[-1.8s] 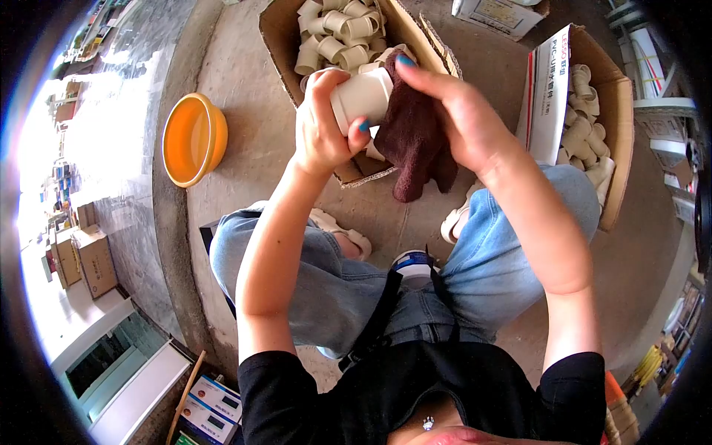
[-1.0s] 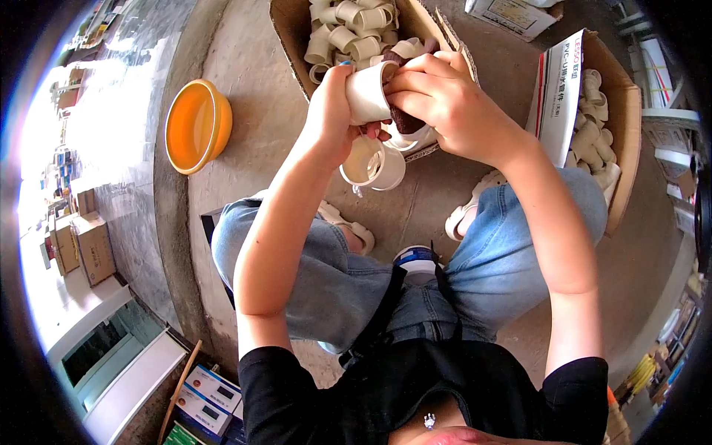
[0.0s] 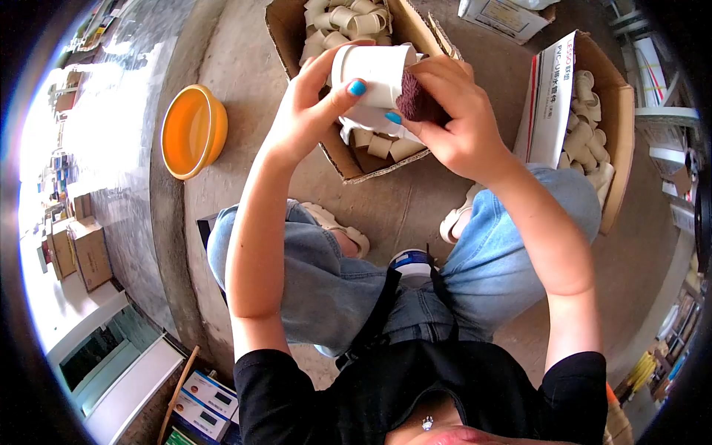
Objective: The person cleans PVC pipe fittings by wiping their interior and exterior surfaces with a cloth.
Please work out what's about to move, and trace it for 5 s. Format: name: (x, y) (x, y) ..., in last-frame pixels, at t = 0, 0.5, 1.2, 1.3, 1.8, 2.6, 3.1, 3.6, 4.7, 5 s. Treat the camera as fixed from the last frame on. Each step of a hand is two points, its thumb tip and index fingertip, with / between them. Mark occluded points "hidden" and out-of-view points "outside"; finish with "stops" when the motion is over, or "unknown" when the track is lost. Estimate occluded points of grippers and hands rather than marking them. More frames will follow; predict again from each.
bunch of white PVC fittings tied with string: (376, 91) (378, 93) (386, 86) (386, 91) (397, 125) (407, 132) (388, 102) (383, 110) (395, 107) (392, 104)
dark brown cloth: (421, 98) (416, 142) (409, 145) (409, 145) (442, 142) (416, 63) (357, 53) (235, 107) (345, 80) (347, 95)
left hand: (366, 86)/(364, 48) (369, 116)/(368, 54) (387, 120)/(359, 48) (386, 119)/(362, 51) (373, 127)/(397, 84) (399, 156)/(400, 80) (393, 125)/(363, 71) (261, 88)/(236, 93) (376, 128)/(375, 117) (346, 106)/(366, 92)
right hand: (406, 116)/(400, 77) (413, 88)/(393, 80) (452, 72)/(406, 61) (447, 67)/(405, 59) (437, 54)/(402, 66) (437, 56)/(419, 42) (401, 133)/(390, 53) (401, 120)/(405, 53) (387, 135)/(387, 64) (396, 122)/(383, 70)

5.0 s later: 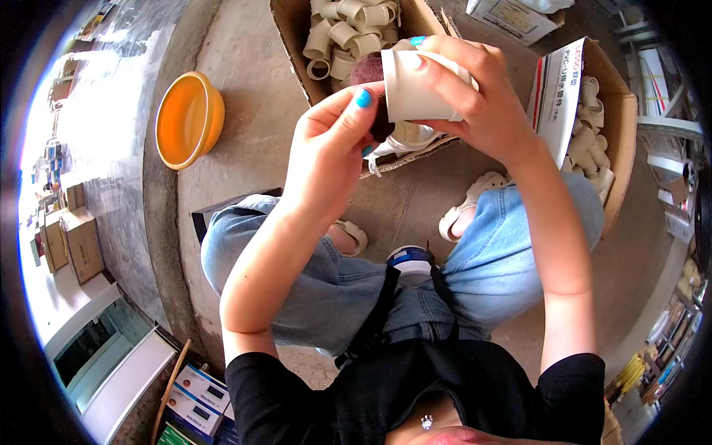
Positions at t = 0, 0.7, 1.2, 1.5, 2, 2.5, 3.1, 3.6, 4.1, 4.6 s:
bunch of white PVC fittings tied with string: (418, 100) (441, 127) (408, 108) (427, 122) (396, 111) (418, 127) (395, 145) (369, 150) (405, 160) (393, 158)
dark brown cloth: (372, 87) (374, 69) (361, 90) (379, 117) (347, 92) (377, 109) (350, 101) (321, 136) (357, 135) (346, 130)
left hand: (371, 99)/(391, 85) (399, 152)/(411, 115) (402, 93)/(395, 90) (412, 140)/(399, 107) (377, 87)/(380, 91) (398, 122)/(390, 104) (376, 101)/(372, 103) (346, 118)/(353, 113) (390, 160)/(389, 138) (365, 128)/(375, 124)
right hand: (417, 119)/(415, 63) (456, 58)/(412, 94) (415, 117)/(422, 47) (431, 79)/(418, 87) (404, 125)/(406, 54) (430, 72)/(414, 111) (401, 147)/(419, 80) (401, 163)/(403, 86) (429, 102)/(414, 130) (407, 152)/(408, 102)

